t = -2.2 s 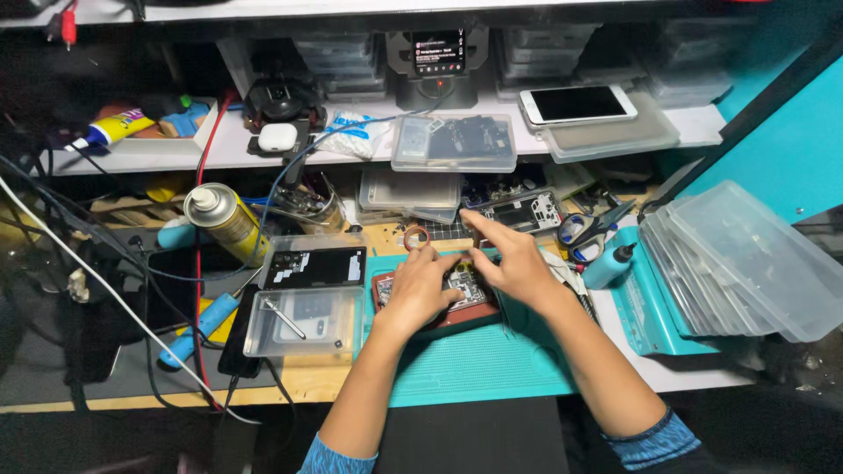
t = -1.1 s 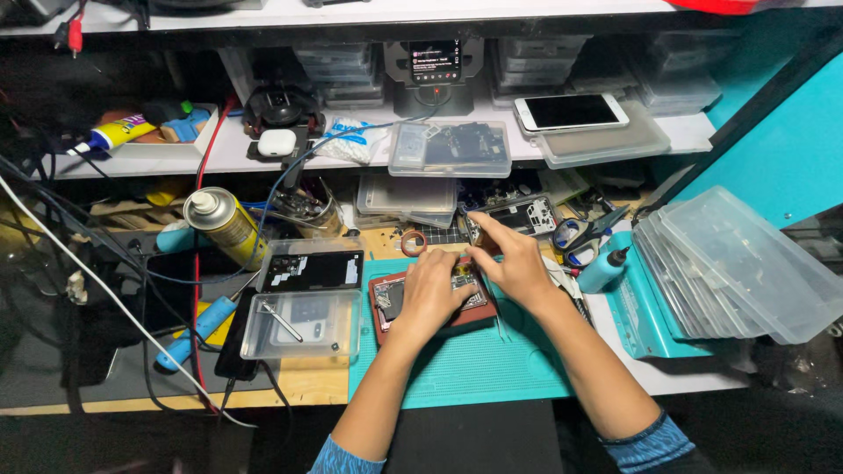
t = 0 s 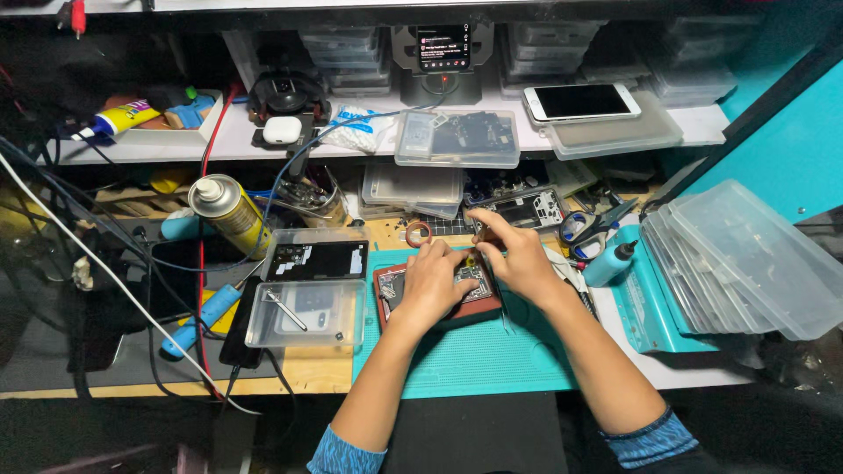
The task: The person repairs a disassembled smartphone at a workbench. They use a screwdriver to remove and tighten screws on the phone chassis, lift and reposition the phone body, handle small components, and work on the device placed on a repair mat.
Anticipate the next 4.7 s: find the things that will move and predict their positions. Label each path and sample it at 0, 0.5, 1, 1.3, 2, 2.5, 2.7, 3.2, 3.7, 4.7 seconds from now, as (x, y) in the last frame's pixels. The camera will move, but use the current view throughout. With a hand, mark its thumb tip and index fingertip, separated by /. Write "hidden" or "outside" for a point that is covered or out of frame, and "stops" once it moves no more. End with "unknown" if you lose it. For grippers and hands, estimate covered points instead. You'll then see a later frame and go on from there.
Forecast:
opened smartphone chassis: (435, 286) (428, 291) (418, 289) (417, 287) (416, 284) (418, 283) stops
small precision screwdriver: (477, 234) (473, 238) (461, 239) (458, 240) (459, 237) (462, 237) (462, 237) (465, 237) (474, 236) (473, 239)
left hand: (486, 283)/(473, 245) (481, 291)/(467, 255) (468, 286)/(455, 252) (468, 285)/(453, 250) (466, 280)/(452, 249) (468, 280)/(453, 250) (467, 281)/(452, 249) (469, 282)/(454, 252) (472, 283)/(465, 245) (472, 284)/(464, 246)
right hand: (477, 243)/(469, 207) (475, 247)/(474, 207) (461, 246)/(457, 207) (459, 246)/(455, 209) (461, 244)/(457, 208) stops

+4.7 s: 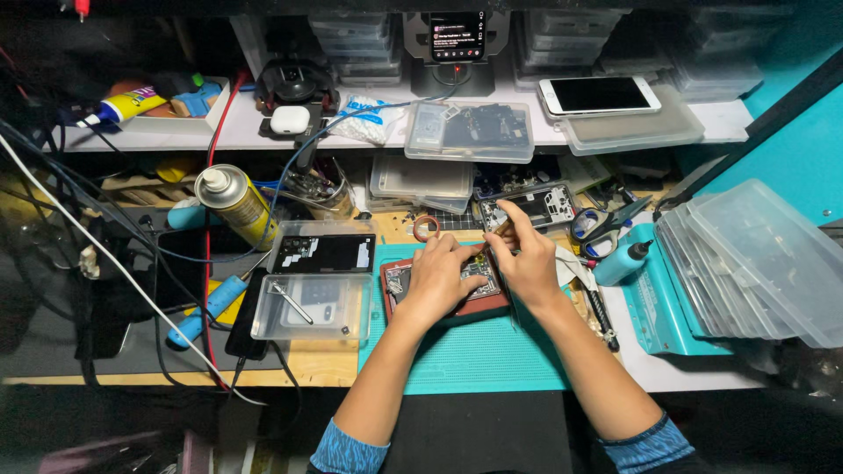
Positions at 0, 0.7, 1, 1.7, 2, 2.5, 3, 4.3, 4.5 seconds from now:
small precision screwdriver: (498, 230) (495, 229) (492, 231) (499, 229) (500, 229) (496, 230) (481, 223) (491, 227) (491, 230)
right hand: (486, 231)/(498, 196) (482, 232)/(495, 198) (490, 236)/(492, 197) (494, 233)/(503, 197) (495, 233)/(502, 197) (492, 234)/(496, 199) (478, 230)/(482, 191) stops

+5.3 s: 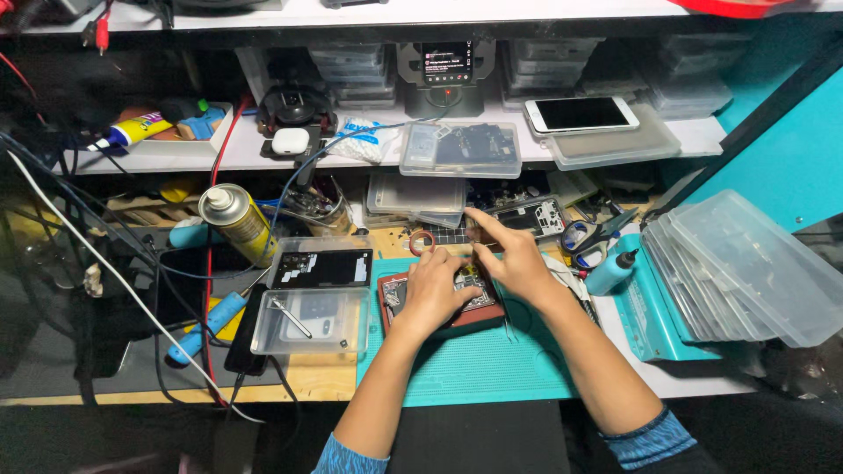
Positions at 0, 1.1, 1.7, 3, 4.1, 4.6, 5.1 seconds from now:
opened smartphone chassis: (437, 290) (436, 296) (419, 305) (421, 283) (411, 300) (412, 301) (431, 301)
small precision screwdriver: (474, 236) (474, 247) (480, 263) (476, 292) (483, 293) (481, 289) (490, 282)
left hand: (491, 290)/(475, 252) (490, 292)/(471, 257) (423, 326)/(405, 282) (421, 270)/(417, 260) (419, 290)/(401, 263) (405, 303)/(367, 266) (420, 327)/(379, 290)
right hand: (472, 242)/(467, 204) (474, 251)/(468, 213) (476, 260)/(471, 257) (456, 300)/(448, 290) (460, 307)/(461, 280) (465, 301)/(463, 275) (480, 294)/(473, 282)

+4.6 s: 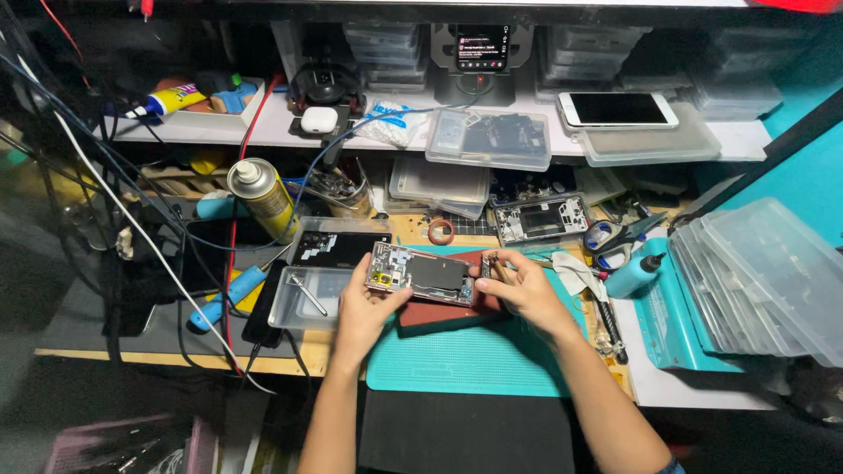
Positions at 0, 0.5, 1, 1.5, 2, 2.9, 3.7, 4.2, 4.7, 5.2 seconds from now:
opened smartphone chassis: (421, 275) (443, 277) (439, 288) (443, 289) (449, 290) (459, 287) (442, 286) stops
small precision screwdriver: (498, 269) (508, 262) (500, 272) (501, 276) (511, 267) (541, 267) (520, 271) stops
left hand: (414, 276)/(377, 234) (429, 305)/(388, 262) (428, 314)/(391, 299) (431, 315)/(395, 290) (488, 280)/(482, 238) (501, 250)/(487, 256) (502, 260)/(500, 255) (502, 266)/(497, 261) (497, 263)/(494, 253) (494, 267)/(493, 251)
right hand: (479, 280)/(479, 253) (496, 274)/(489, 260) (490, 282)/(484, 275) (493, 286)/(484, 270) (509, 280)/(494, 260) (533, 276)/(521, 258) (491, 293)/(501, 242) (499, 279)/(497, 274) (493, 277)/(494, 273) (497, 277)/(495, 266)

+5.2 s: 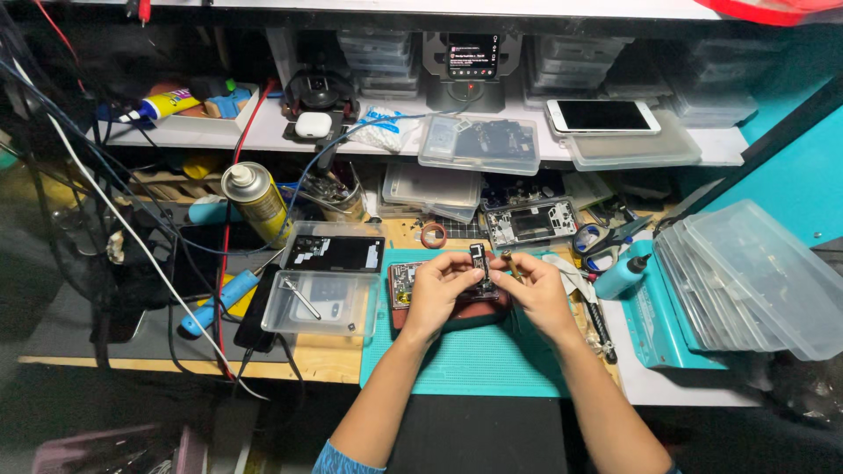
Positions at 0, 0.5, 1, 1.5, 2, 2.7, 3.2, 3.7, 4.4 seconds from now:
opened smartphone chassis: (436, 283) (436, 283) (436, 283) (436, 283) (436, 283) (436, 283) (436, 283) (462, 273) (461, 244)
small precision screwdriver: (514, 269) (514, 265) (523, 259) (524, 259) (525, 258) (531, 255) (533, 256) (557, 258) (546, 271)
small black phone speaker module: (481, 265) (487, 269) (491, 268) (486, 269) (487, 264) (499, 262) (505, 266) (529, 261) (515, 275)
left hand: (489, 263)/(488, 248) (493, 271)/(493, 257) (489, 268)/(491, 257) (481, 265)/(483, 258) (469, 281)/(471, 271) (480, 292)/(484, 278) (504, 286)/(496, 266) (494, 300)/(485, 244) (486, 267)/(458, 210)
right hand: (492, 274)/(489, 263) (494, 273)/(491, 262) (501, 262)/(501, 255) (502, 262)/(501, 258) (505, 267)/(502, 252) (512, 266)/(508, 251) (514, 257)/(514, 258) (532, 257)/(530, 248) (514, 279)/(518, 263)

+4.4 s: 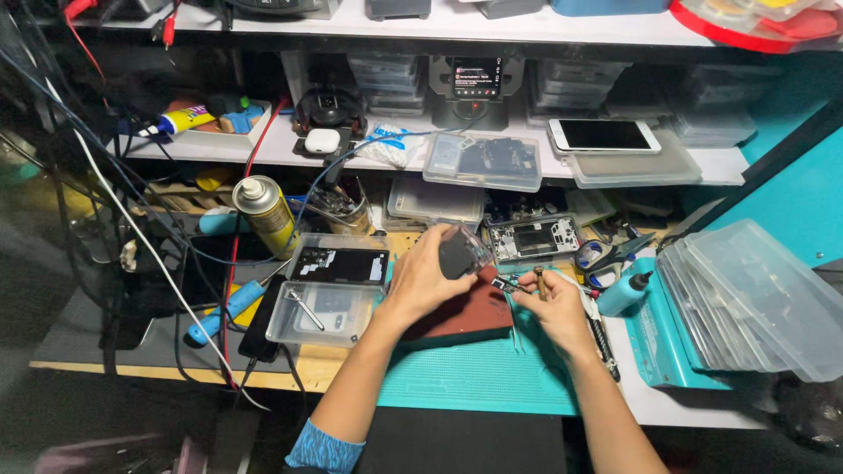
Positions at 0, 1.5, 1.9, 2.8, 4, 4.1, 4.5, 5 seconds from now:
opened smartphone chassis: (456, 253) (429, 274) (436, 260) (442, 267) (449, 273) stops
small precision screwdriver: (540, 282) (541, 278) (524, 254) (495, 249) (481, 281) (481, 279) (485, 269) (511, 243)
small black phone speaker module: (510, 286) (506, 268) (485, 247) (461, 245) (459, 241) (459, 239) (456, 235) (463, 244)
left hand: (480, 276)/(453, 220) (441, 242)/(443, 224) (466, 256)/(443, 215) (450, 236)/(457, 229) (446, 228)/(458, 223) (448, 225)/(459, 220) (453, 225)/(461, 223) (452, 232)/(451, 246)
right hand: (509, 289)/(513, 274) (509, 278)/(515, 271) (497, 258)/(498, 246) (486, 249)/(479, 239) (485, 259)/(476, 239) (487, 256)/(476, 236) (492, 257)/(473, 229) (489, 247)/(483, 233)

